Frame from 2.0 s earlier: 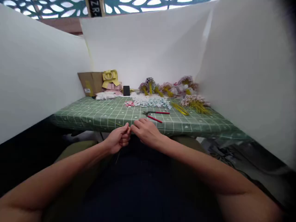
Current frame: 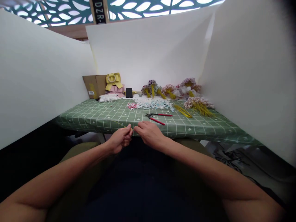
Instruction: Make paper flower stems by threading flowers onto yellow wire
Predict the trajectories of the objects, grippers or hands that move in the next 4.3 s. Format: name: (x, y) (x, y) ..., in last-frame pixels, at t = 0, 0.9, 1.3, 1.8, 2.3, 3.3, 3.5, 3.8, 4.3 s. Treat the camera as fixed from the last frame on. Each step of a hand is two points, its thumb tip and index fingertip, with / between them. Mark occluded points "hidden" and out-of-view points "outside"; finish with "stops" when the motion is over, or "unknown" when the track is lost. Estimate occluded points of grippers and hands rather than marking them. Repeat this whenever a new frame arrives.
left hand: (132, 125)/(130, 136) (135, 129)/(131, 139) (134, 125)/(130, 136) (136, 134)/(131, 139) (134, 131)/(132, 139) (133, 127)/(131, 136) (133, 127)/(129, 137) (132, 129)/(129, 136) (133, 132)/(129, 139)
right hand: (140, 132)/(137, 134) (137, 134)/(136, 137) (139, 131)/(137, 133) (136, 133)/(137, 139) (135, 135)/(136, 141) (138, 132)/(137, 133) (138, 133)/(137, 134) (137, 130)/(139, 136) (136, 133)/(138, 138)

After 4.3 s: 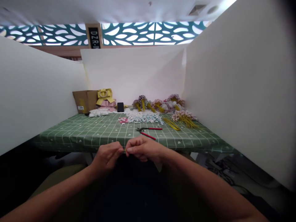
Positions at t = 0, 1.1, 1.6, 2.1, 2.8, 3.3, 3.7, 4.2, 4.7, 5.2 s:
thin yellow wire stem: (125, 150) (124, 147) (125, 149) (125, 156) (125, 151) (124, 149) (124, 144) (124, 145) (126, 152) (124, 148)
left hand: (122, 151)/(119, 159) (124, 145)/(122, 156) (123, 144)/(121, 155) unknown
right hand: (126, 152)/(128, 158) (129, 153)/(126, 152) (129, 150)/(128, 152) (127, 153)/(128, 159) (128, 152)/(129, 158) (127, 152)/(128, 157) (133, 147)/(129, 148) (131, 145)/(131, 147) (128, 149)/(130, 155) (129, 150)/(129, 153)

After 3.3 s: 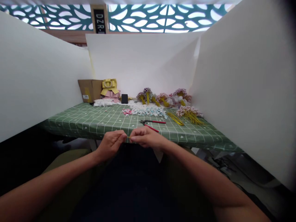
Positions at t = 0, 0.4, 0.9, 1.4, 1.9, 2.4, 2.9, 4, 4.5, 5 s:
left hand: (127, 136)/(122, 144) (125, 129)/(126, 139) (125, 131)/(122, 140) (128, 138)/(124, 143) (127, 134)/(123, 143) (126, 131)/(125, 141) (125, 130)/(123, 140) (126, 135)/(122, 140) (128, 134)/(123, 140) (128, 132)/(126, 140)
right hand: (131, 140)/(132, 144) (136, 136)/(132, 137) (135, 134)/(134, 136) (133, 137)/(134, 142) (133, 138)/(132, 141) (134, 138)/(132, 138) (134, 136)/(134, 137) (133, 137)/(133, 141) (136, 139)/(131, 136) (136, 136)/(133, 135)

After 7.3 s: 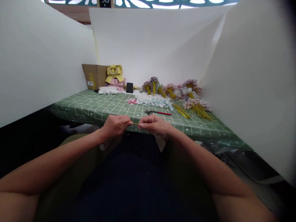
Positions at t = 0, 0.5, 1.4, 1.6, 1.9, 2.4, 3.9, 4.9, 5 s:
left hand: (133, 126)/(127, 129) (132, 124)/(128, 128) (129, 119)/(126, 128) (130, 118)/(128, 127) (133, 123)/(128, 127) (132, 125)/(127, 128) (129, 116)/(128, 126) (131, 122)/(125, 125) (129, 117)/(125, 126)
right hand: (139, 126)/(139, 131) (139, 127)/(139, 132) (142, 123)/(142, 125) (143, 123)/(140, 124) (143, 124)/(143, 130) (141, 127)/(141, 133) (144, 121)/(141, 122) (141, 126)/(140, 131) (142, 122)/(142, 125)

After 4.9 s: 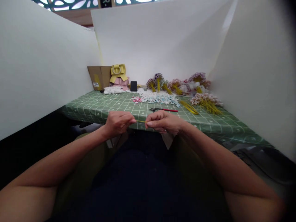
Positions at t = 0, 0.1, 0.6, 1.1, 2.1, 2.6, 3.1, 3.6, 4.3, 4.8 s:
left hand: (136, 119)/(131, 123) (134, 115)/(131, 124) (136, 121)/(132, 123) (134, 118)/(131, 123) (133, 114)/(134, 124) (134, 114)/(130, 124) (135, 119)/(129, 124) (134, 119)/(130, 123) (134, 118)/(129, 122) (133, 114)/(131, 122)
right hand: (146, 123)/(146, 129) (147, 120)/(147, 123) (147, 121)/(148, 126) (147, 123)/(150, 128) (150, 118)/(146, 119) (149, 118)/(149, 120) (148, 123)/(148, 127) (149, 123)/(146, 128) (147, 124)/(144, 130) (149, 120)/(146, 123)

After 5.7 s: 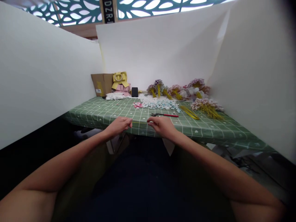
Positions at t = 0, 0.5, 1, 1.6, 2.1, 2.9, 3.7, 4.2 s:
thin yellow wire stem: (139, 121) (139, 121) (140, 122) (139, 121) (138, 120) (136, 121) stops
left hand: (133, 117)/(130, 127) (133, 120)/(130, 125) (132, 119)/(132, 124) (130, 114)/(133, 119) (129, 111)/(134, 118) (126, 108)/(132, 113) (123, 104)/(129, 113) (122, 103)/(128, 110)
right hand: (149, 122)/(148, 123) (149, 125)/(147, 131) (150, 125)/(149, 130) (148, 125)/(147, 129) (150, 121)/(148, 123) (145, 128)/(144, 131) (144, 130)/(143, 134) (146, 123)/(146, 126)

